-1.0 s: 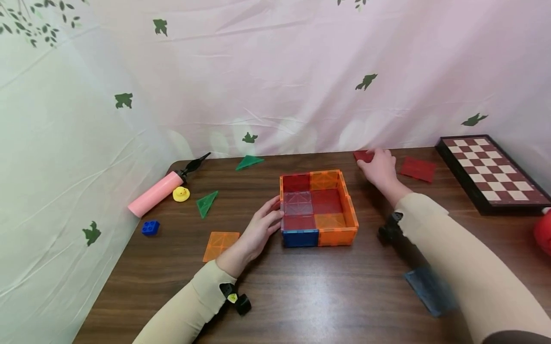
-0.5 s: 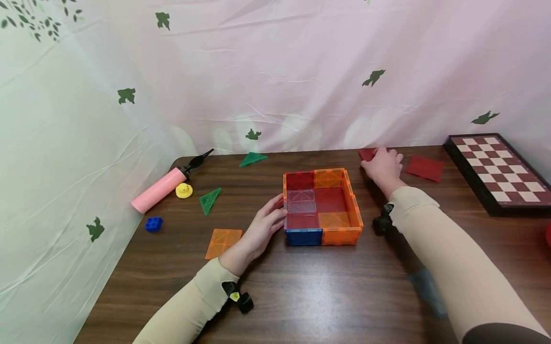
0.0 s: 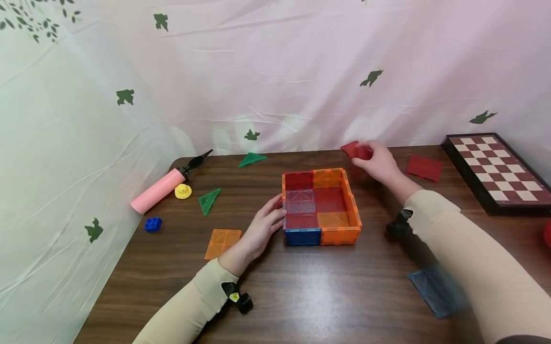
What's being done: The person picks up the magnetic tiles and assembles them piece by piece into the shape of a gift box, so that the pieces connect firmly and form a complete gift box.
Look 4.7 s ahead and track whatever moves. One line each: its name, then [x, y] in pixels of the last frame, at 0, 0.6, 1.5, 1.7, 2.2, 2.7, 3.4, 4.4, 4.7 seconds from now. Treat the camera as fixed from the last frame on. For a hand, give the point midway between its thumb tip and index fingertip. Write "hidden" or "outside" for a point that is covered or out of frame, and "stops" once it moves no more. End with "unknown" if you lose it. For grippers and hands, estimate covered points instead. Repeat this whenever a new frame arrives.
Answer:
red square magnetic tile: [356, 151] [306, 174] [298, 184] stops
red square magnetic tile: [424, 167] [424, 167] [424, 167] [424, 167] [421, 167] [418, 166] [392, 161] [331, 181] [331, 181]
right hand: [362, 152] [311, 178] [302, 189] [308, 177] [391, 145] [426, 167] [394, 161] [331, 186] [333, 185]

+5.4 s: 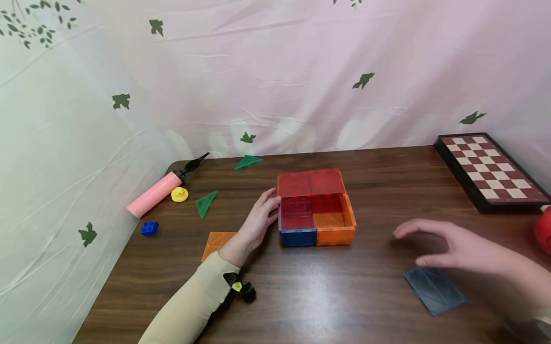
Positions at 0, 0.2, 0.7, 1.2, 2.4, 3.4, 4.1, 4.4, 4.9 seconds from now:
blue square magnetic tile: [435, 289] [435, 289] [427, 285] [388, 246] [287, 215] [289, 208] stops
orange square magnetic tile: [216, 244] [216, 244] [216, 244] [216, 244] [216, 244] [216, 244] [226, 241] [229, 240] [243, 221]
left hand: [282, 193] [283, 184] [285, 182] [285, 182] [284, 181] [281, 189] [234, 239] [234, 242] [250, 222]
right hand: [410, 249] [427, 277] [420, 292] [384, 251] [291, 221] [321, 183] [339, 172] stops

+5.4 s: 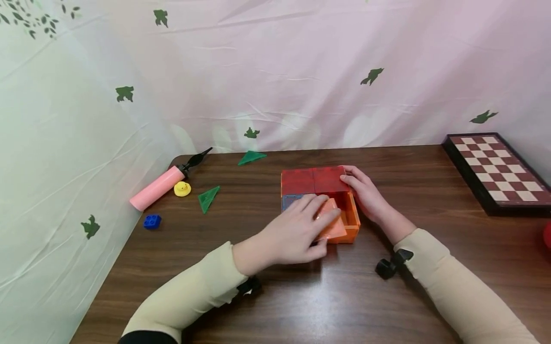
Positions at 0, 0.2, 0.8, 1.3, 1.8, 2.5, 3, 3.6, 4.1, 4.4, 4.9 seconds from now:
red square magnetic tile: [298, 182] [298, 182] [298, 182] [298, 182] [298, 180] [325, 178] [327, 180] [337, 179] stops
red square magnetic tile: [331, 179] [331, 179] [331, 179] [331, 179] [331, 180] [344, 205] stops
blue square magnetic tile: [291, 203] [291, 203] [291, 203] [291, 203] [294, 206] [292, 187] [291, 186] [301, 181] stops
orange square magnetic tile: [330, 220] [342, 214] [343, 211] [337, 209] [335, 211] [306, 216] [300, 214] [303, 208] stops
green triangular magnetic tile: [208, 198] [208, 198] [208, 198] [208, 198] [208, 198] [208, 198] [208, 198] [208, 198] [213, 190] [238, 194] [234, 198]
left hand: [336, 226] [350, 222] [352, 215] [307, 207] [292, 210] [278, 194] [283, 203] [290, 196] [223, 198] [242, 205] [232, 199]
right hand: [344, 172] [344, 172] [344, 172] [344, 171] [347, 174] [371, 210] [364, 196] stops

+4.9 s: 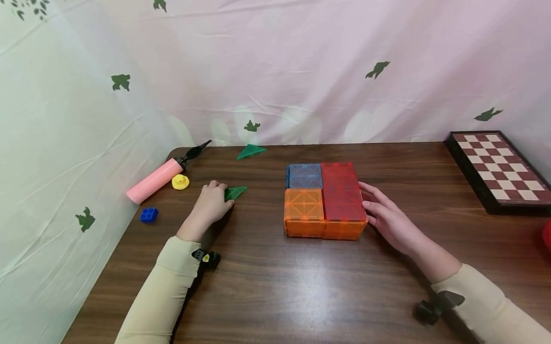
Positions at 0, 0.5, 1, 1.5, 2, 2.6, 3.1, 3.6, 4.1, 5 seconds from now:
green triangular magnetic tile: [233, 193] [236, 191] [298, 175] [314, 183] stops
green triangular magnetic tile: [251, 150] [251, 150] [251, 150] [251, 150] [251, 150] [260, 151] [262, 161] [264, 166] [266, 169] [326, 154]
left hand: [231, 194] [232, 187] [289, 174] [307, 180] [308, 180] [265, 153] [268, 169] [261, 164] [263, 163] [323, 150]

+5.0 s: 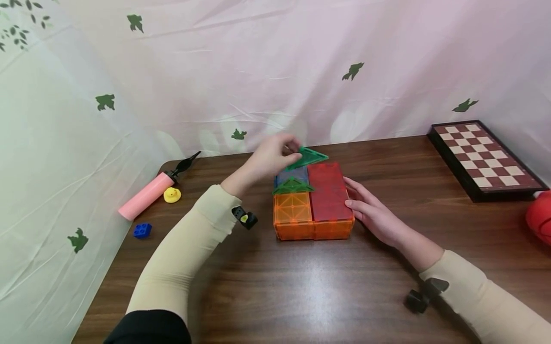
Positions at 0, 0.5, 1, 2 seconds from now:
green triangular magnetic tile: [308, 157] [328, 169] [332, 178] [328, 181]
left hand: [306, 153] [328, 166] [330, 173] [320, 163]

